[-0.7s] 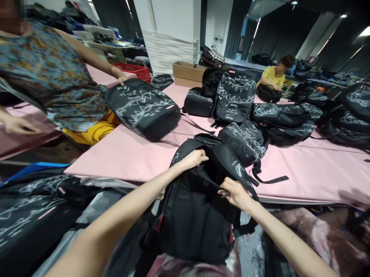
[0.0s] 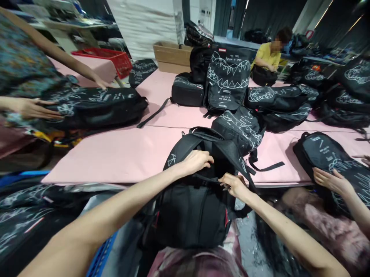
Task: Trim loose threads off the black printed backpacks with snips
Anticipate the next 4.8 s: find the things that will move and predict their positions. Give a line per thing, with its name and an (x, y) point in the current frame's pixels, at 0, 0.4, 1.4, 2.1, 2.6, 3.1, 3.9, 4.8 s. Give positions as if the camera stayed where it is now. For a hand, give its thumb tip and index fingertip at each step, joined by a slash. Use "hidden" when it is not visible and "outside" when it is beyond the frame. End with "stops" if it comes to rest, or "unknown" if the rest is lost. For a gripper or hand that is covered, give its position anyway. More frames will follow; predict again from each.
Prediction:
small black thread snips: (225, 186) (223, 185) (220, 164) (215, 165) (217, 168) (220, 170) hidden (222, 213)
left hand: (209, 166)/(211, 165) (212, 169)/(211, 172) (200, 167)/(200, 168) (200, 167)/(200, 170) (198, 167)/(199, 170) (194, 186)/(193, 186) (200, 251)/(202, 250) (197, 252)/(204, 243)
right hand: (226, 185)/(217, 183) (226, 183)/(217, 184) (221, 168)/(219, 163) (219, 166)/(214, 163) (208, 166)/(207, 171) (217, 173)/(214, 169) (213, 223)/(208, 221) (216, 222)/(211, 217)

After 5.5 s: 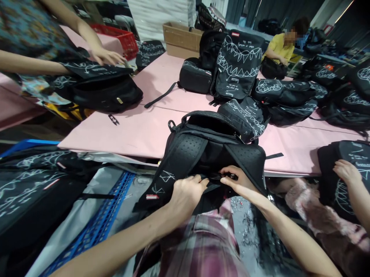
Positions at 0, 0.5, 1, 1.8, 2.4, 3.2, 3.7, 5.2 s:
left hand: (204, 186)/(206, 185) (196, 178)/(195, 179) (202, 184)/(202, 186) (203, 171)/(205, 175) (204, 175)/(203, 178) (201, 173)/(200, 177) (196, 166)/(196, 170) (192, 167)/(194, 174)
right hand: (220, 179)/(218, 174) (219, 183)/(217, 178) (219, 183)/(217, 178) (220, 178)/(218, 174) (219, 180)/(217, 177) (214, 180)/(212, 185) (209, 177)/(208, 175) (227, 170)/(221, 169)

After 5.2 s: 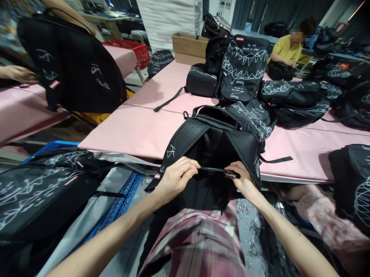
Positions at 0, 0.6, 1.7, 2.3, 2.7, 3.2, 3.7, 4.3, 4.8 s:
small black thread snips: (232, 175) (214, 137) (234, 218) (185, 225) (222, 211) (224, 210) (225, 208) (212, 178) (192, 162)
left hand: (195, 167)/(197, 175) (183, 158)/(186, 161) (180, 204)/(176, 190) (180, 215)/(182, 198) (189, 193)/(192, 188) (193, 190)/(192, 188) (204, 205)/(196, 207) (189, 164)/(189, 160) (184, 161)/(185, 163)
right hand: (231, 173)/(225, 171) (217, 140)/(213, 133) (231, 217)/(230, 213) (184, 223)/(181, 219) (217, 206)/(217, 212) (219, 205)/(218, 212) (218, 204)/(219, 215) (212, 179)/(214, 176) (195, 164)/(195, 161)

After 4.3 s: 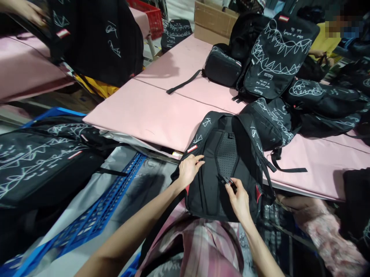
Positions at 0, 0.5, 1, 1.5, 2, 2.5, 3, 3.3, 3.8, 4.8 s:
black printed backpack: (224, 168) (222, 166) (222, 168) (221, 169) (225, 172) (228, 162) (228, 160) (229, 161) (227, 167) (229, 169)
small black thread snips: (227, 182) (207, 160) (204, 159) (219, 166) (264, 175) (280, 145) (276, 147) (277, 148) (277, 147) (279, 152)
left hand: (202, 161)/(202, 157) (197, 157)/(197, 159) (196, 156)/(197, 159) (182, 155)/(177, 166) (186, 139)/(185, 131) (197, 118)/(202, 123) (195, 121)/(201, 126) (194, 122)/(200, 128) (192, 124)/(199, 130) (191, 125)/(204, 131)
right hand: (228, 184)/(229, 180) (210, 163)/(209, 159) (207, 161)/(206, 160) (220, 168)/(219, 163) (259, 171)/(263, 160) (272, 141)/(272, 144) (270, 143)/(272, 150) (271, 144)/(272, 152) (270, 143)/(271, 152) (274, 147)/(272, 151)

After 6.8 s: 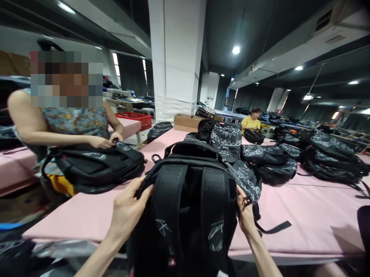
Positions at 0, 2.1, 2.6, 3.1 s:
black printed backpack: (188, 219) outside hidden hidden
black printed backpack: (246, 178) (246, 178) (233, 182) (222, 205)
small black thread snips: (246, 201) (233, 206) (242, 187) (224, 230)
left hand: (154, 184)/(154, 176) outside unknown
right hand: (238, 192)/(234, 180) (229, 201)/(228, 203) (240, 189)/(241, 185) (223, 228)/(223, 230)

